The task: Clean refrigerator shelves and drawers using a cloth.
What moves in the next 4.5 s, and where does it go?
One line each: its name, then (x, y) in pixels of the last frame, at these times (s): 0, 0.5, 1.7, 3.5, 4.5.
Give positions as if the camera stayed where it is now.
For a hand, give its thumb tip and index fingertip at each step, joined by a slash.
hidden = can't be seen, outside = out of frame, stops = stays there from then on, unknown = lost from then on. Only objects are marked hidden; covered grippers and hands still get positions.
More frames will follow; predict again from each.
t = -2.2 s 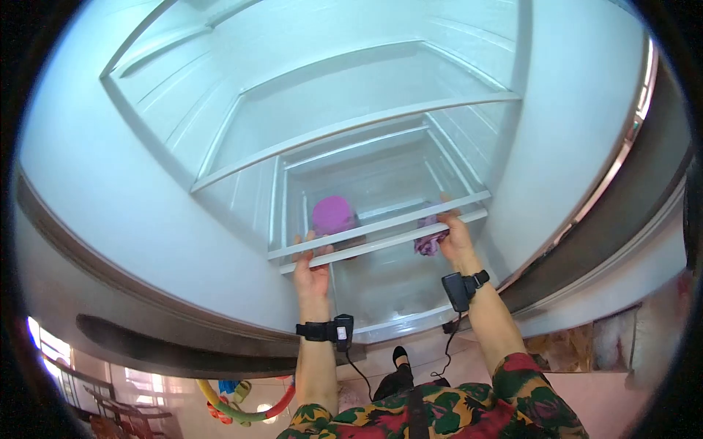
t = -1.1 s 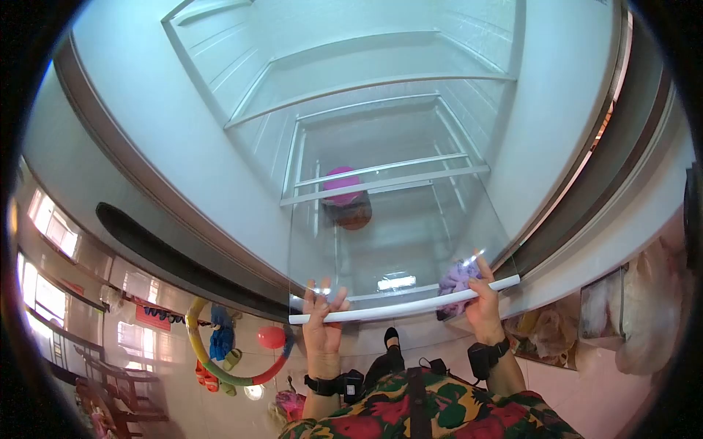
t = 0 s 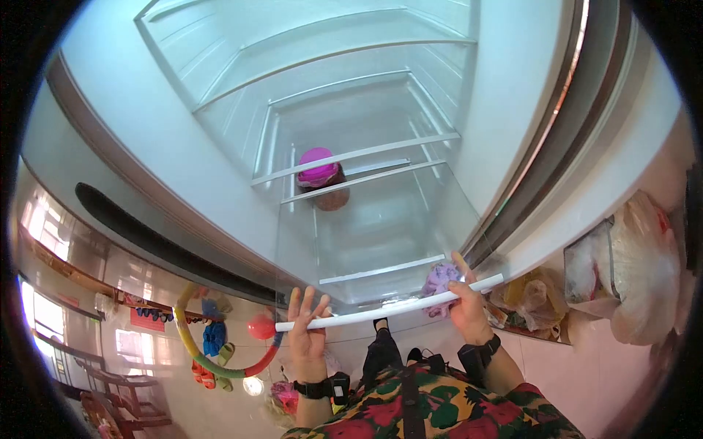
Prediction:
glass fridge shelf with white trim: (376, 241) (368, 204) (371, 194) stops
purple cleaning cloth: (440, 288) (421, 243) (414, 216) (415, 312) (475, 373)
left hand: (312, 308)/(300, 286) (317, 258)/(304, 241) (316, 217)/(313, 213) (342, 421)/(338, 419) outside
right hand: (455, 280)/(457, 250) (430, 232)/(432, 211) (415, 202)/(416, 193) (415, 306)/(410, 292) (473, 376)/(477, 369)

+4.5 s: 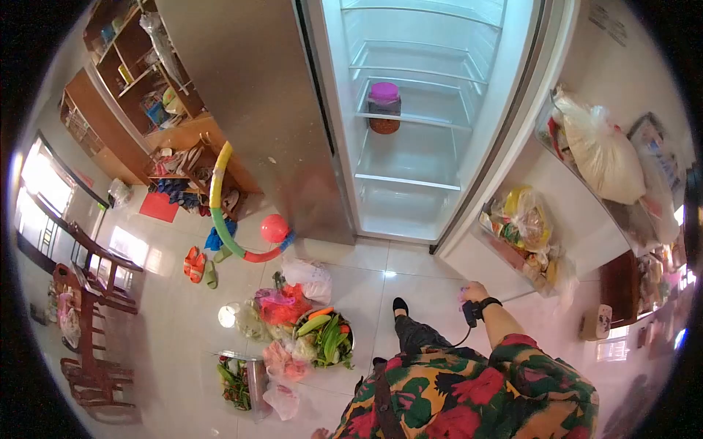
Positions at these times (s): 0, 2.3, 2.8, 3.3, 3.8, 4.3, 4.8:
purple cleaning cloth: (464, 294) hidden (296, 403) (295, 400) (310, 326) (365, 350) (369, 364)

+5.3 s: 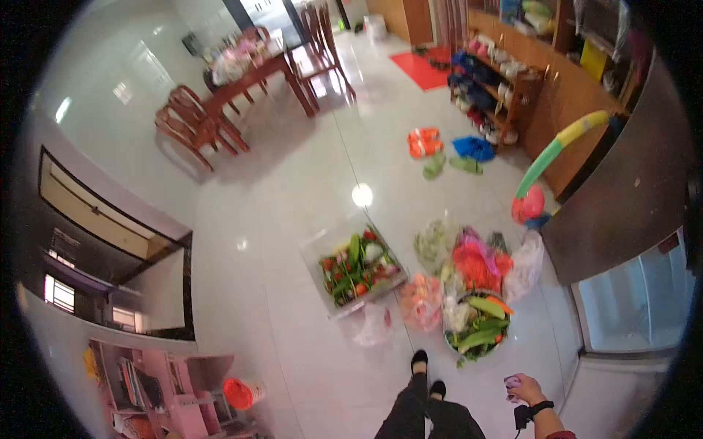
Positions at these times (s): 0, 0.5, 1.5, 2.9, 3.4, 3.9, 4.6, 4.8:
purple cleaning cloth: (512, 385) (493, 409) (319, 370) (382, 125) (400, 77) (410, 50) (393, 46) (389, 46)
left hand: outside (275, 422)/(276, 417) (199, 304)/(202, 303) (311, 114)/(312, 116) (369, 70)/(371, 72) (361, 56)/(361, 58) (340, 56)/(339, 58) (331, 56)/(331, 58)
right hand: (510, 389)/(516, 378) (494, 416)/(497, 416) (316, 365)/(328, 367) (383, 122)/(386, 126) (408, 97)/(409, 100) (410, 49)/(410, 50) (397, 47)/(399, 49) (387, 45)/(388, 46)

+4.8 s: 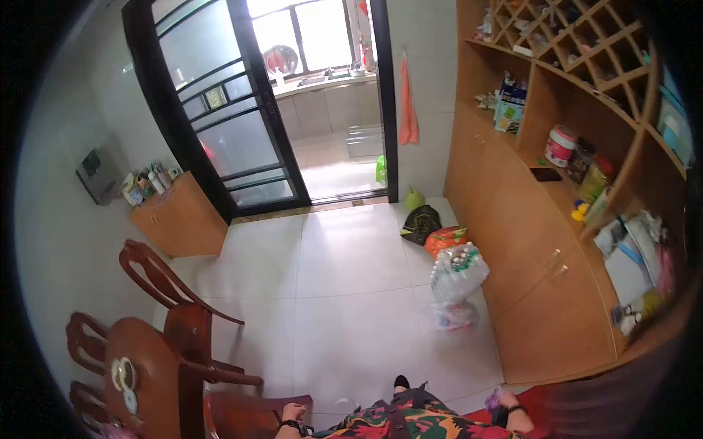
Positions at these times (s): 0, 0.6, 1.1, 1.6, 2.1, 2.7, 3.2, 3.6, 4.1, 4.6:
purple cleaning cloth: (493, 403) (439, 262) (403, 183) (374, 138) (375, 130) (383, 134) (382, 125) (361, 104) (324, 78) (312, 70)
empty clear plastic fridge drawer: (365, 140) (365, 140) (365, 140) (365, 140) (365, 140) (365, 140) (354, 129) (320, 106) (291, 88) (295, 65)
left hand: (304, 406)/(304, 403) (291, 269)/(291, 269) (304, 196)/(302, 199) (305, 154)/(304, 157) (335, 130)/(334, 133) (362, 139)/(361, 146) (345, 132)/(344, 134) (310, 106)/(310, 108) (283, 89)/(283, 91) (284, 63)/(281, 64)
right hand: (491, 385)/(492, 387) (444, 252)/(443, 250) (400, 175)/(401, 178) (375, 134)/(376, 137) (378, 128)/(377, 130) (386, 132)/(386, 136) (383, 124)/(383, 126) (359, 103)/(359, 106) (323, 76)/(321, 78) (311, 69)/(314, 69)

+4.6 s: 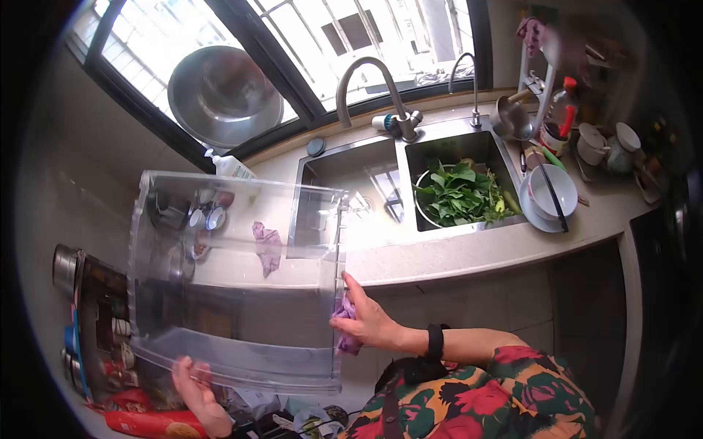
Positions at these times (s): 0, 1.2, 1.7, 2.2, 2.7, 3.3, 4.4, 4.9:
purple cleaning cloth: (347, 325) (347, 236) (364, 210) (391, 192) (405, 195) (383, 205) (394, 206) (394, 206)
empty clear plastic fridge drawer: (239, 280) (273, 171) (281, 182) (307, 214) (299, 228) (270, 235) (270, 193) (270, 193)
left hand: (184, 352)/(180, 350) (213, 187)/(208, 192) (216, 214)/(216, 219) (231, 230)/(230, 240) (221, 243)/(222, 249) (203, 240)/(207, 247) (346, 203)/(358, 213) (344, 207)/(363, 211)
right hand: (337, 314)/(350, 270) (342, 215)/(358, 199) (355, 186)/(362, 172) (388, 166)/(385, 158) (393, 179)/(394, 173) (382, 203)/(374, 199) (378, 225)/(370, 211) (387, 220)/(385, 213)

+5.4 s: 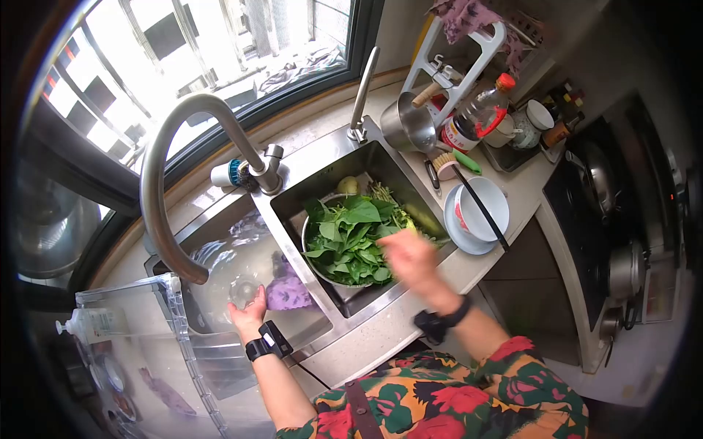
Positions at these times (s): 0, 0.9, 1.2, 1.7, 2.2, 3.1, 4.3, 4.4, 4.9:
black chopstick: (481, 207) (477, 188) (397, 240) (274, 310) (272, 302) stops
left hand: (228, 298)/(251, 288) (253, 305)/(270, 304) (272, 301)/(283, 297) (272, 297)/(282, 293) (279, 294)/(286, 289) (267, 299)/(273, 296) (272, 301)/(276, 299) stops
right hand: (395, 246)/(388, 240) (488, 206)/(490, 197) (384, 272)/(367, 264) (295, 327)/(287, 319) (283, 314)/(282, 308) (276, 318)/(274, 311) stops

